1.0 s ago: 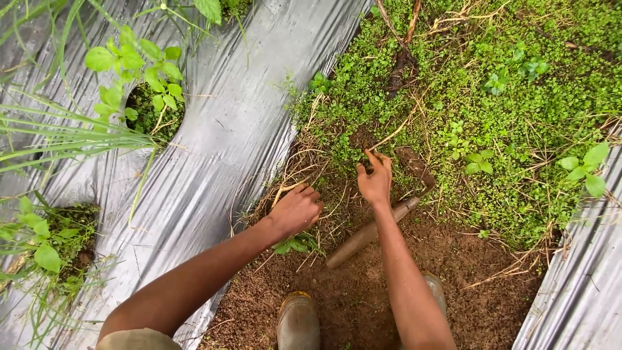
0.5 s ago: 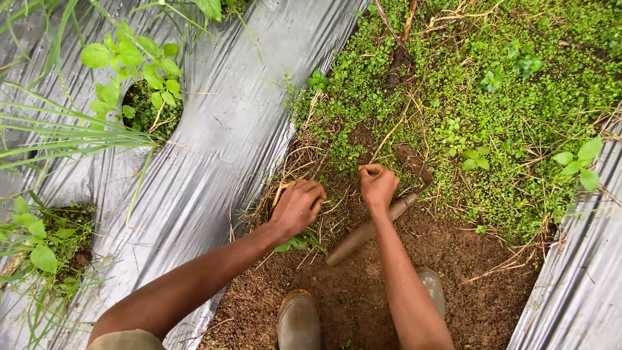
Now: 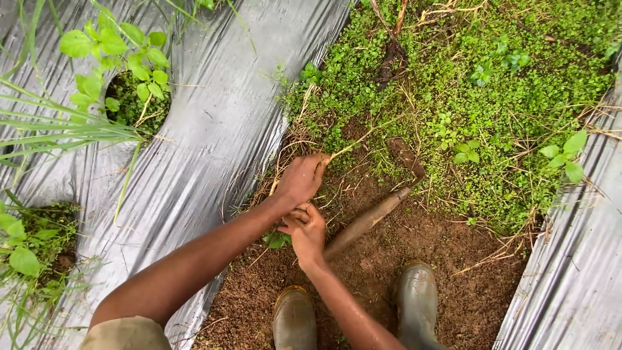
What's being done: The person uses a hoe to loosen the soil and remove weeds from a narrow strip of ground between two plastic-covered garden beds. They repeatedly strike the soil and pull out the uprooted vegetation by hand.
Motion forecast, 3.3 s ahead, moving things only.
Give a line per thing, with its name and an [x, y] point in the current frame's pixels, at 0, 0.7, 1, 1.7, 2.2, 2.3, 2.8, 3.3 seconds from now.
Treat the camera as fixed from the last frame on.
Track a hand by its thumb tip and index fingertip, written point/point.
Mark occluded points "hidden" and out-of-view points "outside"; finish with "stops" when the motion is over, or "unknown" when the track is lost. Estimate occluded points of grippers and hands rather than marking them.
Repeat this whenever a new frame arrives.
small wooden-handled hoe: [369, 220] [369, 220] [369, 220] [369, 220] [370, 220] [373, 228] [323, 257] [366, 243]
thin dry plant stem: [354, 144] [322, 181] [320, 178] hidden hidden hidden hidden hidden
left hand: [322, 171]/[329, 168] [314, 168]/[308, 184] [314, 173]/[313, 179] [348, 214]/[354, 199] [308, 228]/[318, 206] [302, 229]/[312, 204] [321, 217]/[328, 196] [308, 229]/[309, 224]
right hand: [284, 219]/[288, 207] [322, 193]/[318, 189] [319, 187]/[312, 186] [384, 199]/[386, 194] [377, 200]/[402, 202] [379, 204]/[398, 205] [329, 236]/[334, 235] [395, 226]/[398, 231]

